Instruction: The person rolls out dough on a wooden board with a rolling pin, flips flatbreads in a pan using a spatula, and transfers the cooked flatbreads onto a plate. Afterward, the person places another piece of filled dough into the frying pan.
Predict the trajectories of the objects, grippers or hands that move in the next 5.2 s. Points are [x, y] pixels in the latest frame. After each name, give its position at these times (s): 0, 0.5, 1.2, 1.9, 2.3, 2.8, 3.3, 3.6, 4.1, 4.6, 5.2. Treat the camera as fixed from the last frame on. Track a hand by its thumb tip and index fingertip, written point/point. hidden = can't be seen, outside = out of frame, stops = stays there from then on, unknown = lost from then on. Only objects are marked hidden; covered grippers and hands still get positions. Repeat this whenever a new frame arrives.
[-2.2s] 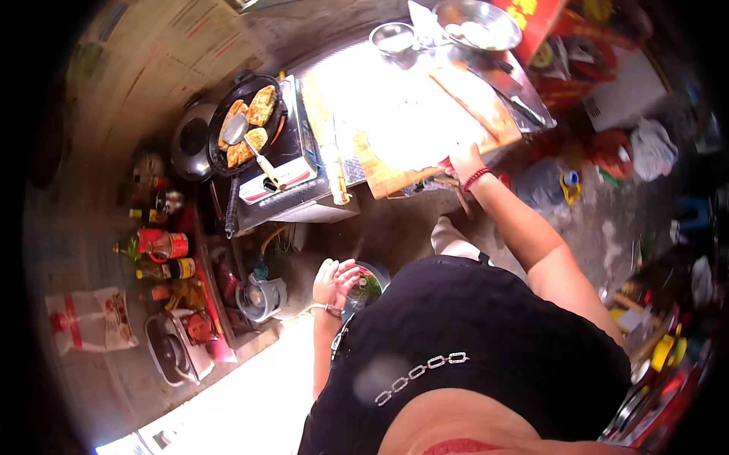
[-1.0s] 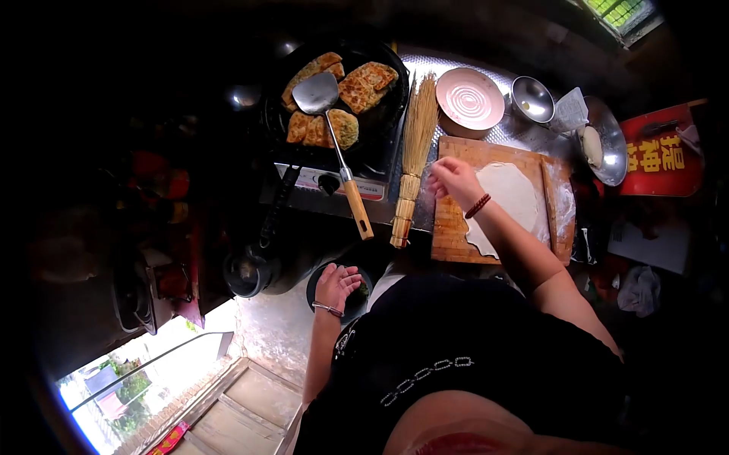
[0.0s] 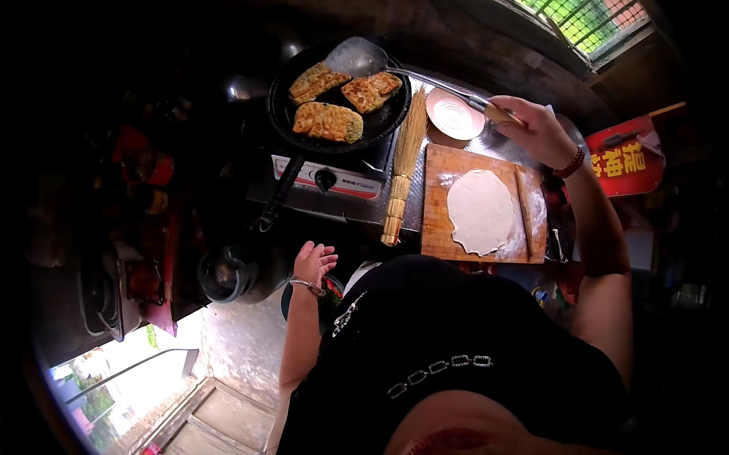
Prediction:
metal spatula with wooden handle: [433, 83] [441, 104] [425, 102] [405, 108] [444, 107] [475, 134] [464, 134] [438, 108] [371, 94] [401, 98] [492, 144]
squarish golden flatbread: [371, 91] [371, 91] [362, 79] [365, 76] [404, 53] [461, 97] [461, 101] [461, 101] [461, 101] [461, 101] hidden
long narrow golden flatbread: [319, 81] [319, 81] [319, 81] [319, 81] [319, 81] [319, 81] [319, 81] [319, 81] [315, 79] [349, 55] [461, 104]
left hand: [320, 243]/[317, 241] [314, 245]/[311, 242] [315, 243]/[312, 239] [311, 243]/[308, 240] [319, 244]/[318, 244] [336, 254]/[334, 257] [337, 261]/[334, 261] [330, 263]/[320, 263] [317, 268]/[311, 267] [311, 267]/[308, 267] [323, 264]/[315, 264]
right hand: [498, 121]/[491, 101] [504, 97]/[491, 85] [473, 117]/[467, 107] [436, 143]/[435, 145] [478, 162]/[468, 153] [484, 159]/[484, 162] [485, 161]/[487, 167] [487, 150]/[474, 143] [413, 109]/[418, 116] [447, 148]/[439, 133] [512, 172]/[511, 178]

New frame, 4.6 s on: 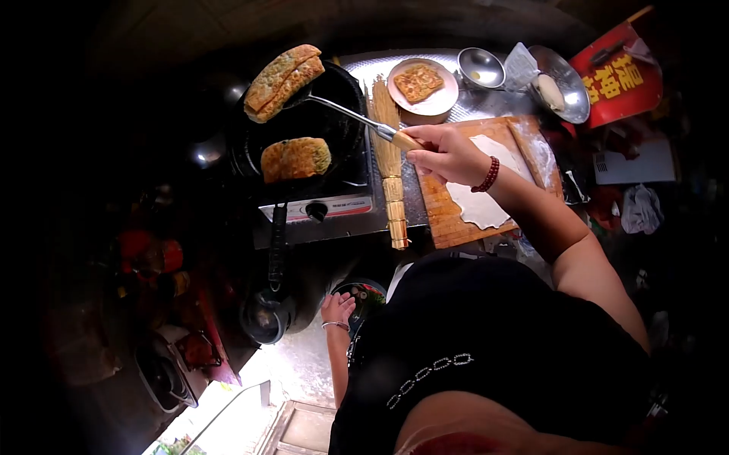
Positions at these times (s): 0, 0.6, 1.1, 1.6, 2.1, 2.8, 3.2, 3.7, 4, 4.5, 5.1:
metal spatula with wooden handle: [347, 113] [470, 114] [498, 114] [382, 94] [331, 153] [374, 131] [441, 122] [485, 113] [494, 90] [504, 91] [508, 124]
long narrow golden flatbread: [284, 83] [423, 78] stops
wide golden flatbread with green end: [296, 159] [296, 159] [296, 159] [296, 159] [271, 152] [304, 109] [364, 77] [426, 92] [417, 107] [425, 91] [425, 91]
left hand: [336, 291]/[334, 290] [345, 286]/[340, 285] [351, 281]/[345, 280] [341, 290]/[340, 289] [253, 286]/[268, 277] [288, 279]/[294, 275] [311, 273]/[315, 273] [338, 273]/[338, 274] [360, 268]/[362, 271] [415, 142]/[409, 143] [439, 136]/[433, 138]
right hand: [410, 156]/[399, 140] [499, 141]/[500, 147] [545, 154]/[534, 149] [450, 71]/[437, 66] [390, 158]/[400, 158] [426, 158]/[430, 161] [491, 168]/[487, 170] [532, 142]/[532, 144] [537, 106]/[531, 103] [548, 133]/[540, 128] [546, 169]/[538, 163]

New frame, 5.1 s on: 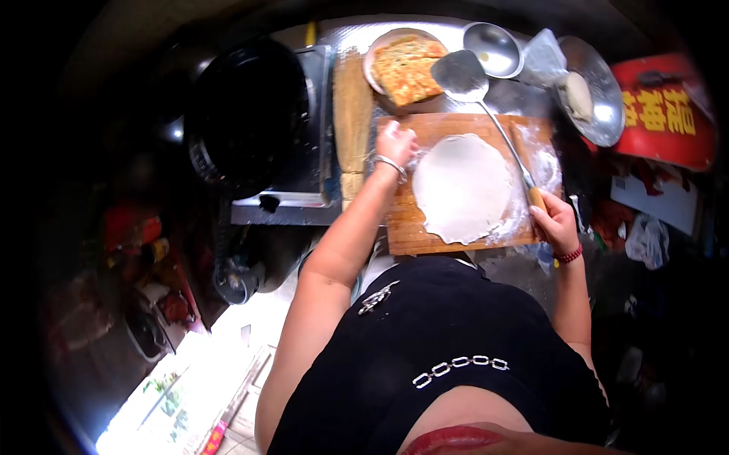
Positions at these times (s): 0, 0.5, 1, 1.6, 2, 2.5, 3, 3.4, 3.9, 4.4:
metal spatula with wooden handle: [502, 136] [403, 160] [392, 162] [397, 179] [392, 177] [396, 171] [410, 171] [414, 173] [418, 203] hidden
black frying pan: [247, 117] [247, 117] [248, 122] [237, 118] [241, 116] [229, 112] [246, 113] [246, 113] [235, 106] [235, 106]
left hand: [413, 131]/[407, 132] [252, 251]/[266, 267] [225, 244]/[227, 242] [216, 249]/[217, 251] [220, 248]/[220, 249] [190, 245]/[186, 254] [224, 243]/[230, 234] [207, 236]/[226, 245] [298, 272]/[298, 282] [485, 287]/[482, 283]
right hand: [533, 209]/[528, 195] [432, 221]/[430, 213] [396, 229]/[397, 221] [393, 240]/[396, 232] [386, 234]/[388, 231] [382, 223]/[380, 235] [393, 197]/[387, 206] [387, 193]/[385, 195] [403, 238]/[402, 235] [498, 395]/[496, 393]

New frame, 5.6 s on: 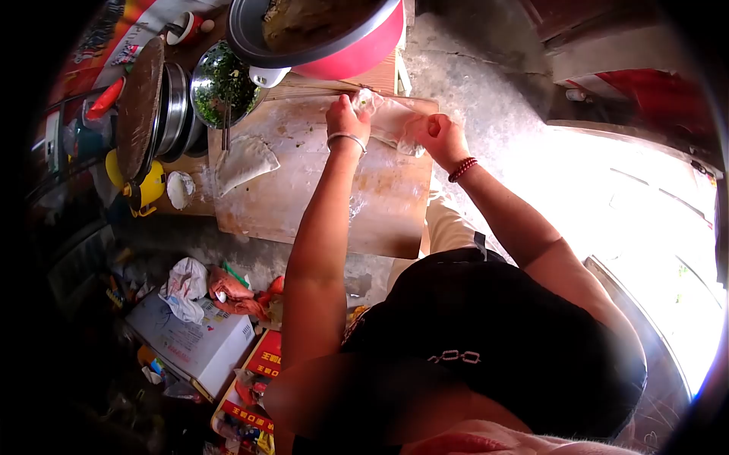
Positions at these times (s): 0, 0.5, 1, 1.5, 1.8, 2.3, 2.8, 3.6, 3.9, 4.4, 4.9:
raw filled dough piece: [395, 121] [387, 121] [371, 147] [343, 307] [390, 402] [433, 446] [451, 454] [478, 446] [479, 446] [479, 446] hidden
left hand: [366, 110]/[347, 101] [375, 115]/[362, 113] [354, 132]/[355, 139] [330, 289]/[334, 278] [380, 394]/[379, 387] [435, 444]/[431, 439] [458, 454]/[456, 453] [485, 447]/[485, 445] [492, 452]/[500, 448] outside [425, 454]/[419, 454]
right hand: [421, 131]/[426, 132] [409, 131]/[414, 116] [399, 143]/[394, 126] [364, 271]/[349, 253] [386, 380]/[373, 375] [422, 441]/[421, 437] [442, 452]/[444, 451] [474, 450]/[477, 449] outside outside [390, 418]/[389, 414]

